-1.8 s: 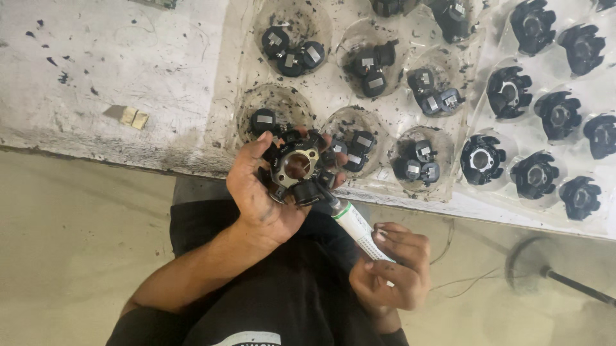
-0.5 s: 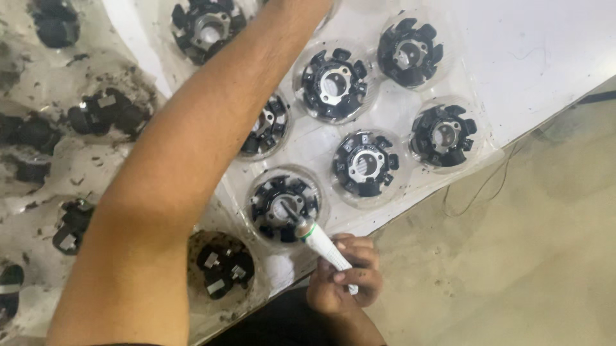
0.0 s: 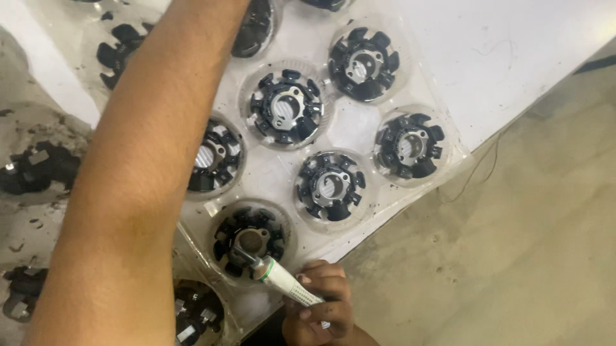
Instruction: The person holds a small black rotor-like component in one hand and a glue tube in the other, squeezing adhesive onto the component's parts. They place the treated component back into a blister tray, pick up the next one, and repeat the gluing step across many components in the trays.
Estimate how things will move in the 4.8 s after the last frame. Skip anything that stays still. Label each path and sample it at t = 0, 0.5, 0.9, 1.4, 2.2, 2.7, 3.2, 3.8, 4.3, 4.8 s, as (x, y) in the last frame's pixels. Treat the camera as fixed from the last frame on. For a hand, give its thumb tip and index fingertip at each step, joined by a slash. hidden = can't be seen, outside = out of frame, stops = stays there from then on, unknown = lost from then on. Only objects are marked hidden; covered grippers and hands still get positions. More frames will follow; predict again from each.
white and blue glue tube: (287, 284) (271, 271) (262, 287) (246, 297) outside outside outside outside outside outside
black rotor with metal hub: hidden hidden (151, 296) (127, 336) outside outside outside outside outside outside
right hand: (289, 295)/(308, 311) (281, 285)/(300, 303) (283, 288)/(306, 301) (268, 318)/(292, 294) outside outside outside outside outside outside

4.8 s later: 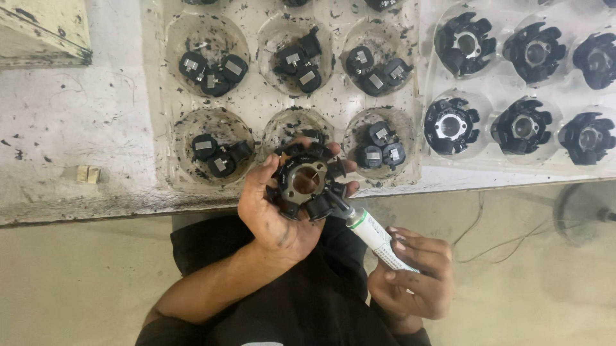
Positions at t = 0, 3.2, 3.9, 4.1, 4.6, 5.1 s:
white and blue glue tube: (374, 237) (414, 191) (441, 173) (446, 182) (355, 221) (330, 238)
black rotor with metal hub: hidden hidden (408, 46) (358, 114) (269, 156) (221, 195)
left hand: (266, 158)/(308, 142) outside (412, 78)/(405, 37) (357, 163)/(340, 50) (210, 165)/(262, 102) (190, 206)/(250, 162)
right hand: (383, 240)/(395, 272) (409, 200)/(419, 217) (434, 181)/(442, 201) (437, 191)/(448, 210) (357, 232)/(388, 254) (343, 237)/(361, 271)

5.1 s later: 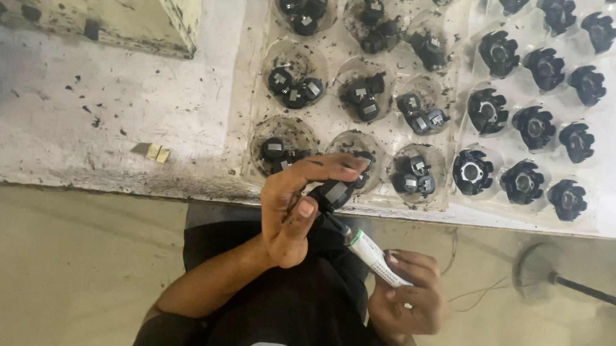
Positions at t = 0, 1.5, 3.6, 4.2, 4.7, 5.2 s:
white and blue glue tube: (370, 255) (365, 250) (477, 203) (423, 245) (390, 262) (430, 222)
black rotor with metal hub: (325, 197) (299, 184) (404, 51) hidden hidden hidden
left hand: (308, 201)/(346, 175) (270, 162)/(305, 151) (408, 5)/(418, 25) unknown
right hand: (382, 256)/(398, 288) (375, 248)/(389, 280) (473, 213)/(480, 233) (421, 253)/(430, 263) (401, 261)/(406, 270) (429, 225)/(434, 245)

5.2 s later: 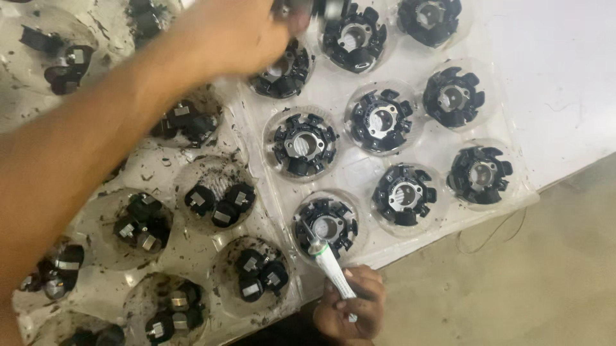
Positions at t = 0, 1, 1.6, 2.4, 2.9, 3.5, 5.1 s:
white and blue glue tube: (333, 271) outside outside outside outside outside (384, 244)
black rotor with metal hub: (313, 10) outside outside outside outside outside (190, 134)
left hand: (295, 33)/(281, 34) outside/(156, 320) outside outside outside outside/(80, 342) (131, 108)/(172, 105)
right hand: (333, 276)/(345, 301) outside outside outside outside outside (376, 256)/(397, 282)

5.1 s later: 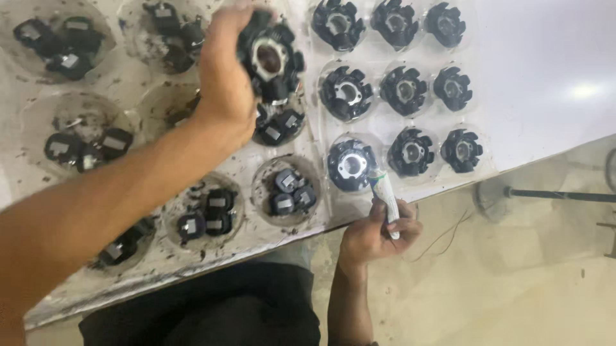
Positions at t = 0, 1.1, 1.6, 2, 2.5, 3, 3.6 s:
white and blue glue tube: (386, 197) (348, 236) (457, 192) (526, 132) (493, 164) (518, 115) (545, 89)
clear blister tray of rotors: (402, 82) (402, 82) (388, 70) (395, 58) (416, 56) (420, 57) (447, 67)
right hand: (379, 206)/(392, 229) (350, 236)/(367, 251) (454, 201)/(455, 221) (532, 136)/(537, 149) (488, 175)/(482, 184) (520, 118)/(518, 131) (555, 110)/(563, 119)

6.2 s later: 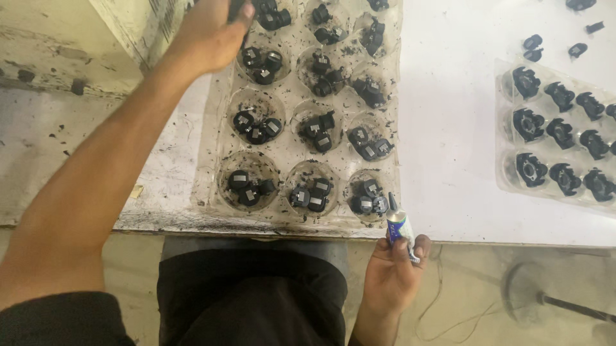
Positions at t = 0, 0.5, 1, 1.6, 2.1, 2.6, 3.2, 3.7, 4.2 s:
white and blue glue tube: (400, 231) (348, 230) (298, 216) (310, 254) (306, 262) (302, 265) (300, 263) (307, 258) (305, 255)
black rotor with metal hub: (239, 12) (244, 192) (246, 212) (222, 204) (223, 221) (236, 212) (237, 215) (231, 209) (238, 210)
left hand: (251, 17)/(248, 17) (273, 225)/(218, 165) (263, 243)/(236, 168) (189, 207)/(226, 166) (209, 227)/(243, 201) (217, 213)/(253, 200) (211, 203)/(248, 191) (192, 195)/(226, 175) (203, 194)/(237, 180)
right hand: (403, 241)/(417, 250) (351, 239)/(373, 247) (305, 227)/(328, 229) (317, 259)/(340, 278) (325, 266)/(333, 291) (324, 265)/(329, 294) (318, 265)/(327, 292) (315, 265)/(331, 287) (319, 256)/(328, 286)

